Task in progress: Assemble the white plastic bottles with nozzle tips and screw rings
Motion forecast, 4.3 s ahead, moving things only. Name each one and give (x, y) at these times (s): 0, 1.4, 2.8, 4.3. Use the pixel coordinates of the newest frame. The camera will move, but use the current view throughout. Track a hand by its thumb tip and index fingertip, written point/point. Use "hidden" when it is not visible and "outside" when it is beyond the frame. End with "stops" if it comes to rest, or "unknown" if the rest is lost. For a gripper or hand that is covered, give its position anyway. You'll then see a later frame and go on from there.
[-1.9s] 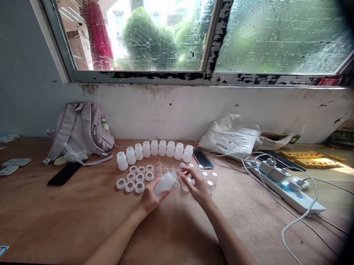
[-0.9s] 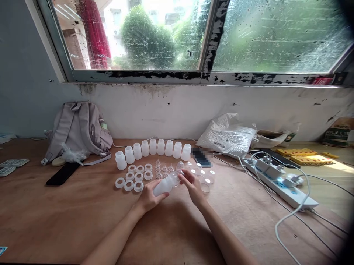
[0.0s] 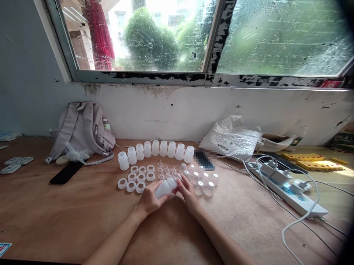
white plastic bottle with ring and nozzle: (164, 188) (113, 165) (115, 168) (115, 168)
white screw ring: (141, 187) (141, 187) (157, 184) (167, 189)
clear dome cap: (175, 181) (111, 156) stops
left hand: (169, 195)/(167, 183) (129, 170)/(129, 171) (158, 182)/(159, 176) (165, 193)/(168, 186)
right hand: (178, 180)/(174, 176) (172, 188)/(168, 187) (170, 190)/(168, 190) (171, 189)/(171, 189)

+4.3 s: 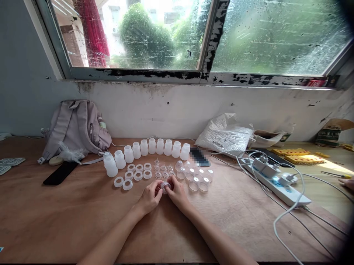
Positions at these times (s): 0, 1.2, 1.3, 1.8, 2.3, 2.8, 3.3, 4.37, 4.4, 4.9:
white plastic bottle: (120, 160) (120, 160) (120, 160) (120, 160) (121, 158) (126, 163) (158, 182) (157, 184) (157, 184) (158, 187)
white screw ring: (164, 185) (164, 187) (164, 186) (157, 185) (160, 181) (162, 178) (167, 176) (164, 181) stops
clear nozzle tip: (164, 188) (164, 189) (164, 189) (161, 185) (164, 182) (166, 178) (171, 176) (169, 181) stops
left hand: (162, 190)/(165, 183) (161, 191)/(164, 187) (161, 189)/(164, 186) (155, 182)/(158, 180) (126, 158)/(118, 151) (130, 162)/(128, 160) (160, 184)/(154, 171) (162, 188)/(159, 178) (162, 188)/(159, 178) (163, 192)/(160, 179)
right hand: (167, 186)/(168, 186) (167, 187)/(168, 185) (166, 186)/(168, 185) (163, 184)/(162, 185) (167, 181)/(166, 184) (169, 179)/(168, 181) (175, 175)/(174, 176) (172, 179)/(171, 180) stops

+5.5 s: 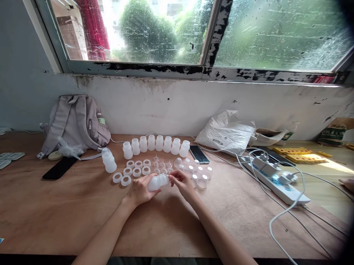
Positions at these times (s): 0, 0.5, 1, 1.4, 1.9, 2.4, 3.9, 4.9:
clear dome cap: (194, 181) (194, 181) (194, 181) (194, 181) (194, 181) (194, 181) (170, 176) (169, 177)
left hand: (159, 190)/(157, 174) (159, 191)/(158, 175) (161, 193)/(160, 177) (161, 193)/(160, 177) (165, 191)/(163, 186) (167, 191)/(163, 176) (164, 191)/(160, 176) (163, 189)/(158, 178)
right hand: (170, 176)/(170, 177) (169, 176)/(170, 179) (168, 175)/(176, 187) (170, 175)/(174, 186) (166, 182)/(161, 175) (164, 183)/(162, 175) (175, 172)/(173, 172) (170, 174)/(169, 175)

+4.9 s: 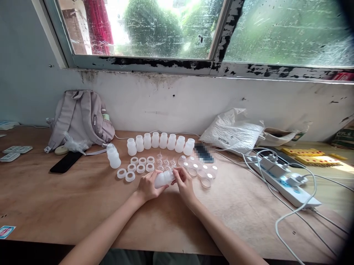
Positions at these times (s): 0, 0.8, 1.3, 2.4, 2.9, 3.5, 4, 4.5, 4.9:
white plastic bottle: (162, 180) (162, 179) (159, 191) (125, 158) (124, 157) (123, 152) stops
white screw ring: (169, 176) (165, 168) (154, 172) (121, 145) stops
white screw ring: (150, 168) (150, 168) (150, 168) (150, 168) (150, 168) (150, 168) (150, 168) (149, 166) (164, 181)
clear nozzle tip: (173, 174) (167, 164) (153, 166) hidden hidden hidden hidden hidden hidden
clear dome cap: (173, 174) (167, 165) (154, 169) hidden (120, 142) stops
left hand: (167, 187)/(162, 175) (160, 183)/(157, 170) (159, 189)/(149, 166) (126, 143)/(120, 141) (123, 144)/(120, 137) (123, 149)/(121, 132) (142, 163)/(142, 159) (151, 169)/(151, 168) (167, 185)/(167, 176)
right hand: (174, 172)/(173, 173) (177, 172)/(173, 167) (175, 173)/(172, 169) (175, 173)/(173, 170) (175, 173)/(173, 170) (174, 173)/(173, 171) (178, 173)/(177, 168) (165, 181)/(165, 179) (173, 176)/(169, 173)

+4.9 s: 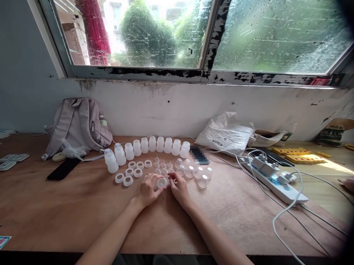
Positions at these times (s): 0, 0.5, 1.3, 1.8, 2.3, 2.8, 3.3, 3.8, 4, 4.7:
white plastic bottle: (129, 152) (129, 152) (129, 152) (129, 152) (129, 152) (129, 152) (129, 149) (134, 153) (145, 169) (161, 180)
white screw ring: (161, 183) (160, 186) (164, 183) (165, 185) (159, 178) (156, 178) (160, 176) (161, 175) (163, 173) (172, 174)
clear nozzle tip: (165, 182) (161, 185) (165, 181) (165, 185) (160, 177) (159, 180) (164, 177) (165, 177) (167, 174) (176, 173)
left hand: (164, 188)/(164, 179) (165, 191)/(163, 180) (164, 185)/(164, 181) (162, 189)/(164, 185) (157, 177)/(158, 176) (158, 175)/(158, 180) (133, 151)/(129, 144) (136, 157)/(135, 154) (144, 169)/(145, 165) (164, 186)/(160, 173)
right hand: (170, 179)/(166, 176) (170, 180)/(166, 178) (166, 182)/(166, 183) (167, 187)/(167, 184) (167, 179)/(162, 176) (162, 181)/(164, 189) (167, 179)/(167, 184) (168, 178)/(167, 182) (169, 177)/(167, 179) (180, 171)/(178, 174)

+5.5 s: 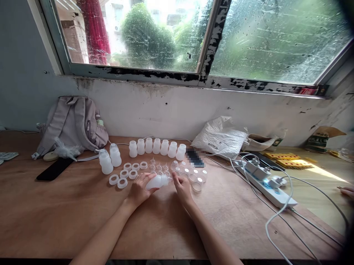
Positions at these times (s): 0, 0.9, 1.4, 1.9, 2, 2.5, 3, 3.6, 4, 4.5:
white screw ring: (165, 180) (164, 178) (165, 182) (159, 173) (159, 173) (161, 177) (165, 180) (165, 181) (163, 181) (160, 177)
clear nozzle tip: (169, 179) (168, 175) (169, 179) (163, 170) (163, 170) (165, 174) (169, 178) (169, 179) (168, 179) (163, 174)
clear dome cap: hidden hidden hidden hidden (177, 175) (178, 171) (170, 178) (169, 179) (167, 179) (162, 175)
left hand: (158, 188)/(157, 175) (162, 187)/(160, 181) (162, 191)/(161, 180) (156, 183)/(152, 171) (155, 184)/(152, 172) (157, 187)/(155, 173) (160, 191)/(159, 179) (160, 189)/(161, 181) (160, 189)/(159, 181) (155, 186)/(155, 177)
right hand: (173, 174)/(178, 186) (167, 177)/(163, 173) (165, 180)/(163, 174) unknown

